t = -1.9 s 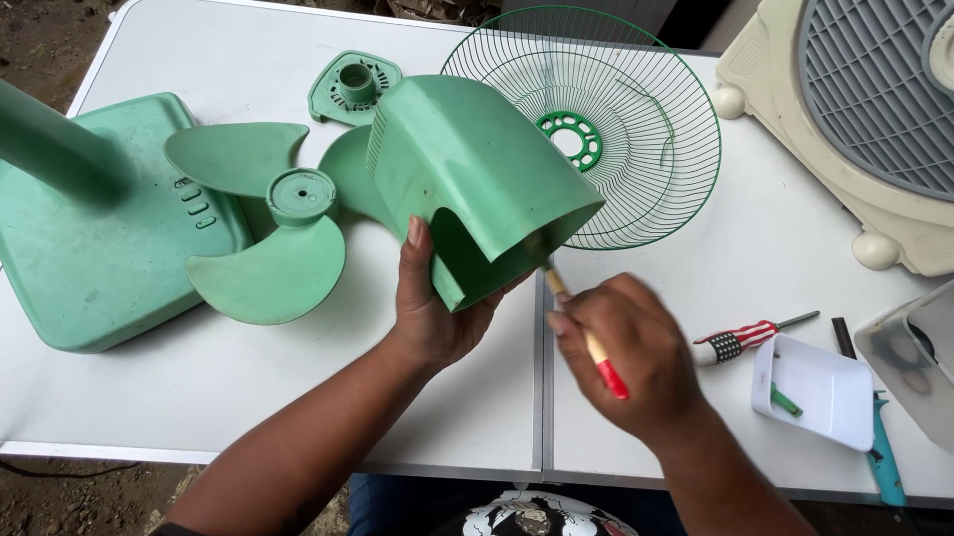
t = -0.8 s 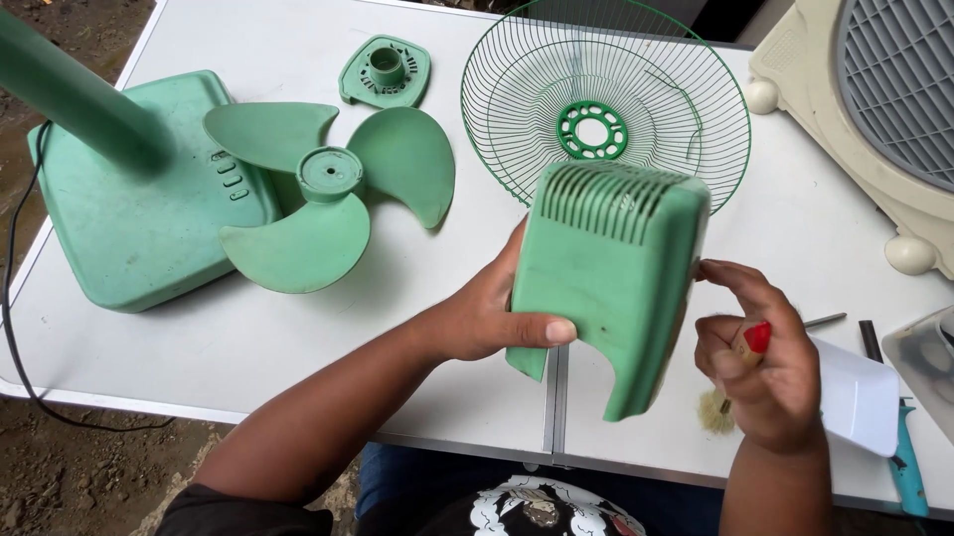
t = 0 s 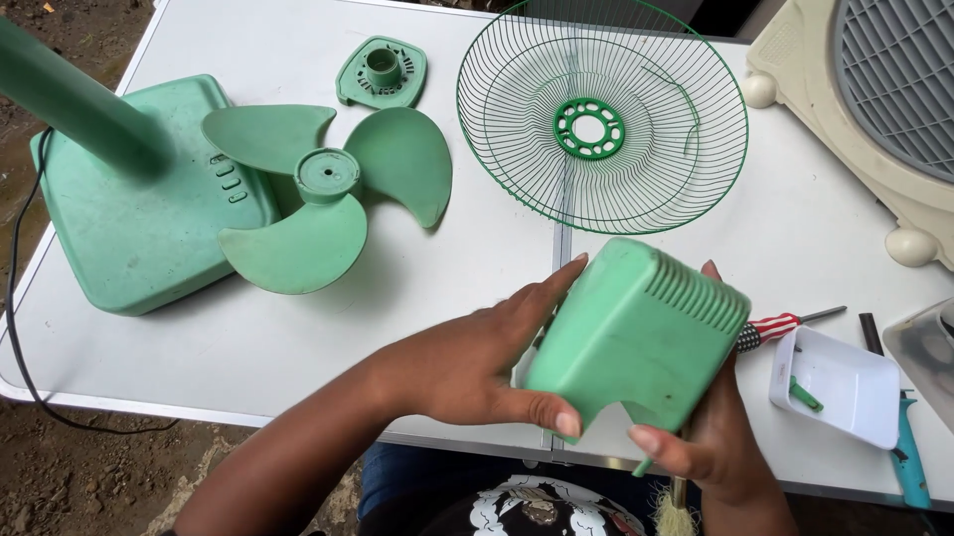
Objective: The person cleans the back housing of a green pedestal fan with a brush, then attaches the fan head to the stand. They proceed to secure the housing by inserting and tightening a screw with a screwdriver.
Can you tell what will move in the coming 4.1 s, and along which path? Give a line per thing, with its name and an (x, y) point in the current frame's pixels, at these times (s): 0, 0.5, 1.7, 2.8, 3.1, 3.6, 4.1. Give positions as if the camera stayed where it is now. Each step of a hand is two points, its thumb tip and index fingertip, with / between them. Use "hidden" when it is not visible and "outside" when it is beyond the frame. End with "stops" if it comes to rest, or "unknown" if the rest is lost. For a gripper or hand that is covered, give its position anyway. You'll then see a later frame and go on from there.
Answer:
green vented motor housing: (638, 342) (677, 335) (691, 379) (708, 372) (702, 364) (690, 354) (685, 350)
red-tipped wooden paintbrush: (677, 494) (694, 479) (726, 527) (728, 516) (722, 506) (718, 494) (723, 489)
green three-blade fan propeller: (326, 176) (330, 182) (627, 79) (636, 94) (642, 103) stops
green wire fan grille: (589, 128) (589, 128) (589, 128) (634, 109) stops
small green motor front cover: (382, 74) (382, 74) (382, 74) (382, 74) (382, 74) (391, 79) (659, 42)
left hand: (574, 418)/(577, 251) (372, 203)/(356, 145) (630, 107)/(649, 62) (584, 198)/(608, 157) (568, 188)/(580, 111) (395, 82)/(375, 53) (650, 54)/(642, 17)
right hand: (642, 424)/(715, 279) (702, 418)/(712, 304) (726, 462)/(777, 315) (696, 459)/(762, 313) (693, 455)/(757, 306) (709, 438)/(767, 305) (701, 430)/(768, 305)

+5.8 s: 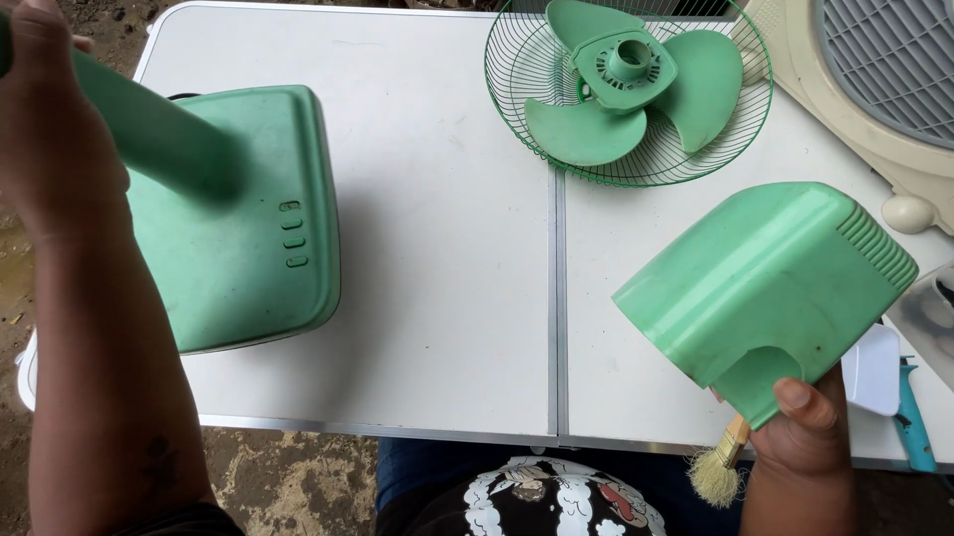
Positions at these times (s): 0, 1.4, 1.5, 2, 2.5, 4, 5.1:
green vented motor housing: (768, 295) (843, 261) (837, 245) (841, 164) (765, 126) (613, 283) (672, 261)
red-tipped wooden paintbrush: (730, 444) (818, 430) (814, 423) (787, 381) (765, 341) (686, 388) (689, 368)
green fan stand with motor: (186, 156) (242, 153) (267, 166) (306, 190) (294, 200) (321, 210) (298, 186)
left hand: (65, 7)/(84, 42) (280, 114)/(297, 136) (322, 130)/(340, 158) (401, 174)/(439, 207) (401, 183)/(440, 215) (419, 196)/(454, 230) (441, 148)/(453, 179)
right hand: (784, 382)/(785, 286) (947, 341)/(850, 259) (915, 323)/(834, 254) (728, 238)/outside (684, 162)/(846, 110) (638, 341)/(673, 199) (614, 316)/(642, 245)

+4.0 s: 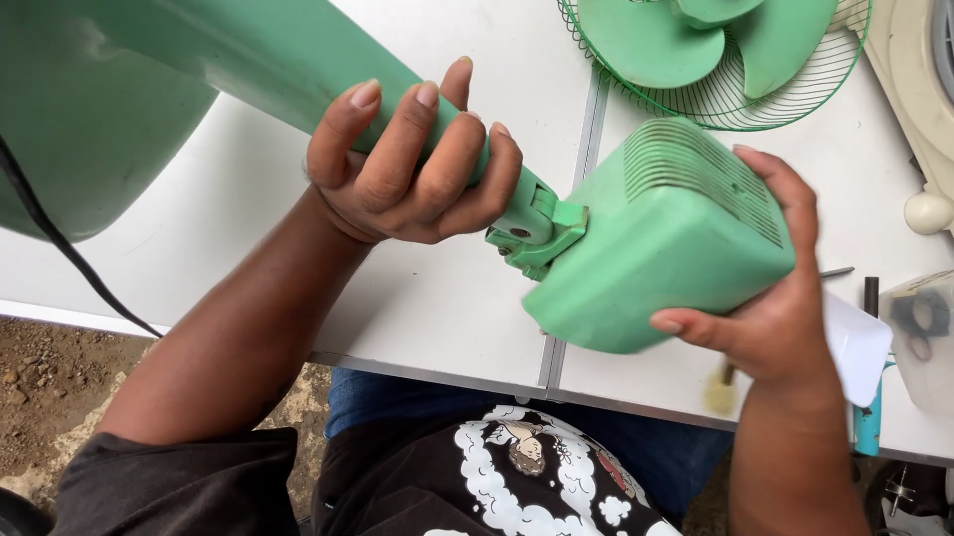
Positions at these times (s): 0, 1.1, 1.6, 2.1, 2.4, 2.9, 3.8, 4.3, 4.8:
green vented motor housing: (663, 238) (708, 221) (656, 204) (637, 231) (636, 226) (651, 189) (615, 207) (652, 202) (635, 204)
red-tipped wooden paintbrush: (726, 375) (695, 339) (714, 320) (717, 325) (714, 322) (710, 309) (670, 317) (701, 319) (696, 318)
green fan stand with motor: (291, 60) (269, 2) (247, 33) (290, 50) (306, 40) outside outside (288, 2) (309, 6)
left hand: (450, 67)/(492, 130) outside/(512, 51) (477, 29)/(466, 72) (485, 83)/(497, 100) (532, 99)/(545, 120) (483, 110)/(503, 129) (515, 81)/(618, 28) (521, 96)/(621, 49) (513, 96)/(616, 55)
right hand: (681, 313)/(768, 148) (626, 271)/(677, 195) (651, 214)/(668, 150) (656, 222)/(699, 152) (658, 213)/(697, 147) (669, 193)/(699, 126) (623, 210)/(631, 178) (660, 181)/(665, 130) (670, 170)/(669, 129)

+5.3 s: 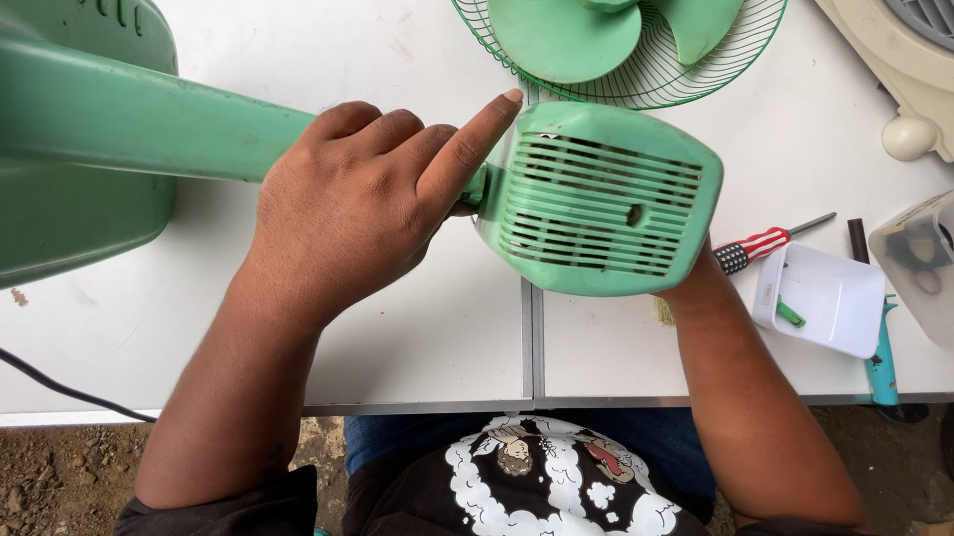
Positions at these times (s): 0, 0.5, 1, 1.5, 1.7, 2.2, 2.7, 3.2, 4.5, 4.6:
green vented motor housing: (604, 198) (592, 204) (595, 208) (594, 210) (604, 213) (592, 205) (604, 211) (598, 221) (581, 216) (580, 218)
green fan stand with motor: (201, 128) (203, 130) (206, 136) (209, 140) (209, 131) (206, 132) (208, 138) (217, 129) (224, 135) (221, 136)
left hand: (410, 151)/(501, 98) (415, 149)/(503, 97) (433, 157)/(510, 106) (509, 288)/(518, 95) (516, 269)/(518, 93) (530, 279)/(512, 91) (539, 273)/(528, 102) (541, 288)/(546, 113) (521, 266)/(511, 94) (515, 263)/(510, 98)
right hand: (608, 185)/(606, 137) (591, 209)/(592, 174) (591, 223)/(594, 183) (583, 233)/(588, 190) (584, 235)/(590, 189) (582, 244)/(590, 193) (577, 250)/(586, 194) (577, 255)/(590, 194) (577, 271)/(594, 198) (576, 272)/(594, 197)

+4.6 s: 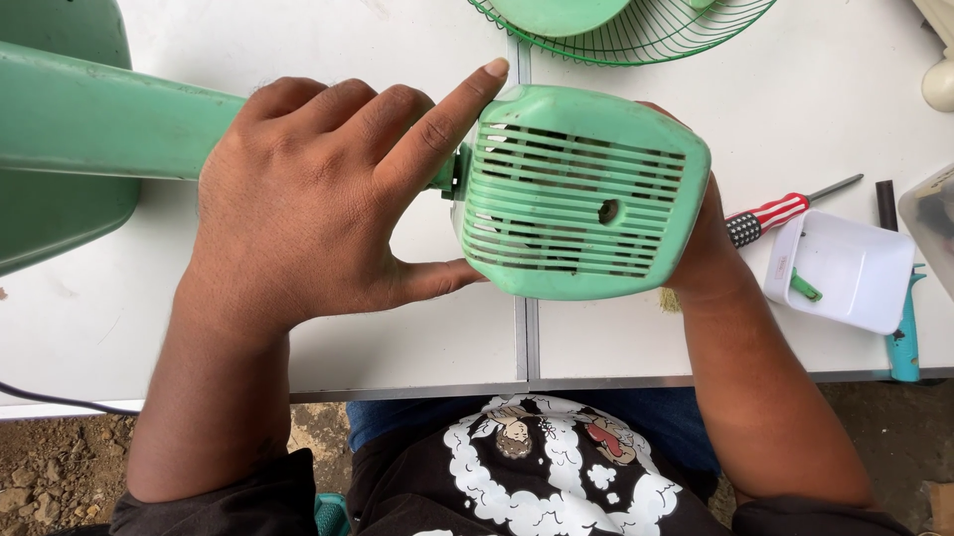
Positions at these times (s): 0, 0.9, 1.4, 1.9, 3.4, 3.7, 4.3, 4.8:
red-tipped wooden paintbrush: (668, 299) (671, 298) (672, 299) (672, 299) (675, 303) (676, 302) (684, 201) (684, 201)
left hand: (506, 251)/(492, 65) (497, 250)/(491, 74) (515, 278)/(486, 72) (501, 254)/(479, 87) (506, 244)/(498, 75) (460, 263)/(503, 64) (386, 154)/(488, 60) (377, 155)/(485, 65)
right hand: (581, 245)/(600, 165) (580, 254)/(601, 163) (580, 259)/(601, 163) (578, 262)/(601, 161) (590, 286)/(629, 129) (601, 318)/(660, 93) (720, 277)/(751, 68) (734, 95)/(759, 57)

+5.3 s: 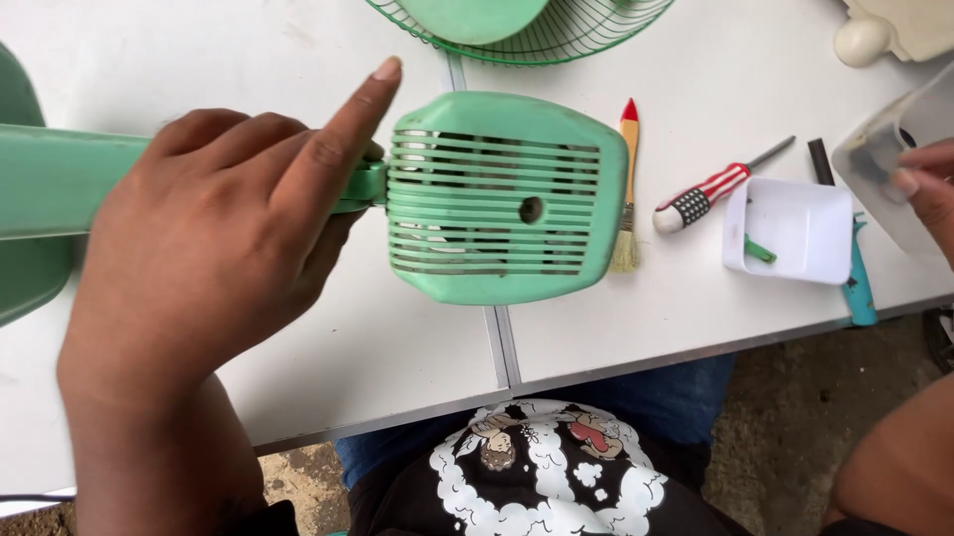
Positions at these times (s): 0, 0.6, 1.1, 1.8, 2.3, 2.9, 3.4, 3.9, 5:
green fan stand with motor: (82, 182) (111, 181) (113, 177) (125, 173) (135, 166) (134, 164) (124, 168) (66, 182) outside
small white plastic tray: (789, 231) (793, 231) (790, 228) (789, 230) (789, 230) (758, 229) (757, 231) (747, 226) (753, 238)
small metal screw: hidden hidden hidden (779, 202) (777, 204) hidden hidden hidden (773, 225)
left hand: (335, 172)/(381, 76) (326, 181)/(383, 80) (336, 173)/(393, 79) (345, 183)/(393, 81) (341, 186)/(388, 82) (337, 184)/(387, 84) (341, 182)/(387, 84) (345, 172)/(387, 78) (277, 194)/(393, 92)
right hand: (892, 172)/(900, 163) (761, 263)/(749, 222) (766, 270)/(752, 250) (788, 209)/(786, 203) (792, 218)/(778, 210) (728, 228)/(720, 208) (740, 244)/(739, 221) (727, 232)/(727, 220) (782, 235)/(780, 225)

